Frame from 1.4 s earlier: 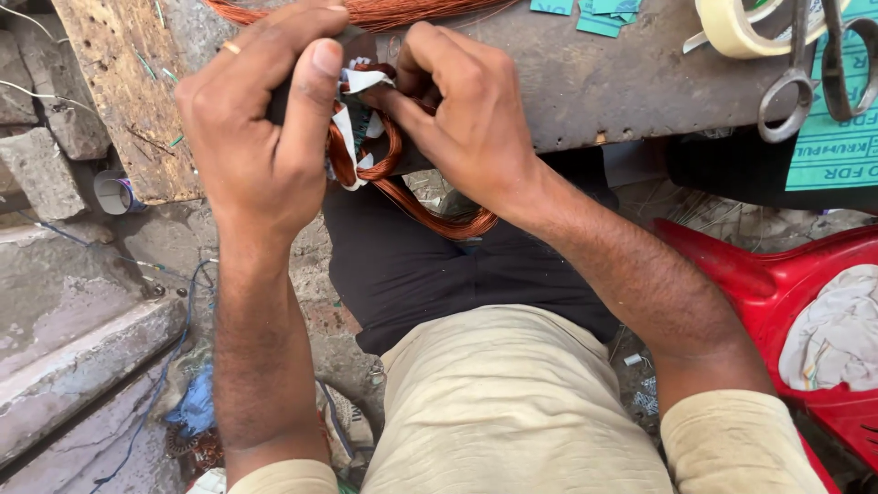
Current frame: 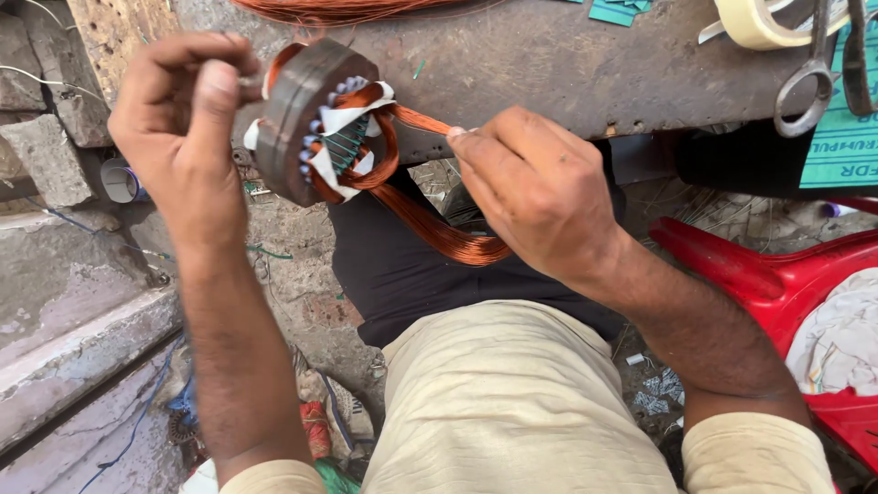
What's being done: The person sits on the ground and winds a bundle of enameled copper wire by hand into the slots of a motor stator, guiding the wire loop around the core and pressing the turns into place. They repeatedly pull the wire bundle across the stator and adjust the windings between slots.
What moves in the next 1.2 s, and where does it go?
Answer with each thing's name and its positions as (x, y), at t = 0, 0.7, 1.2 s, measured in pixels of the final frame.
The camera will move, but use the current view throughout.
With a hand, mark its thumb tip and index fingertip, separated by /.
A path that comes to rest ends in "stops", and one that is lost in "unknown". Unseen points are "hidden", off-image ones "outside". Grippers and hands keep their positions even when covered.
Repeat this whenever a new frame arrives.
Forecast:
left hand: (223, 66)/(223, 45) (304, 101)/(280, 66) (292, 100)/(287, 52)
right hand: (455, 146)/(460, 141) (445, 152)/(445, 137) (447, 148)/(438, 129)

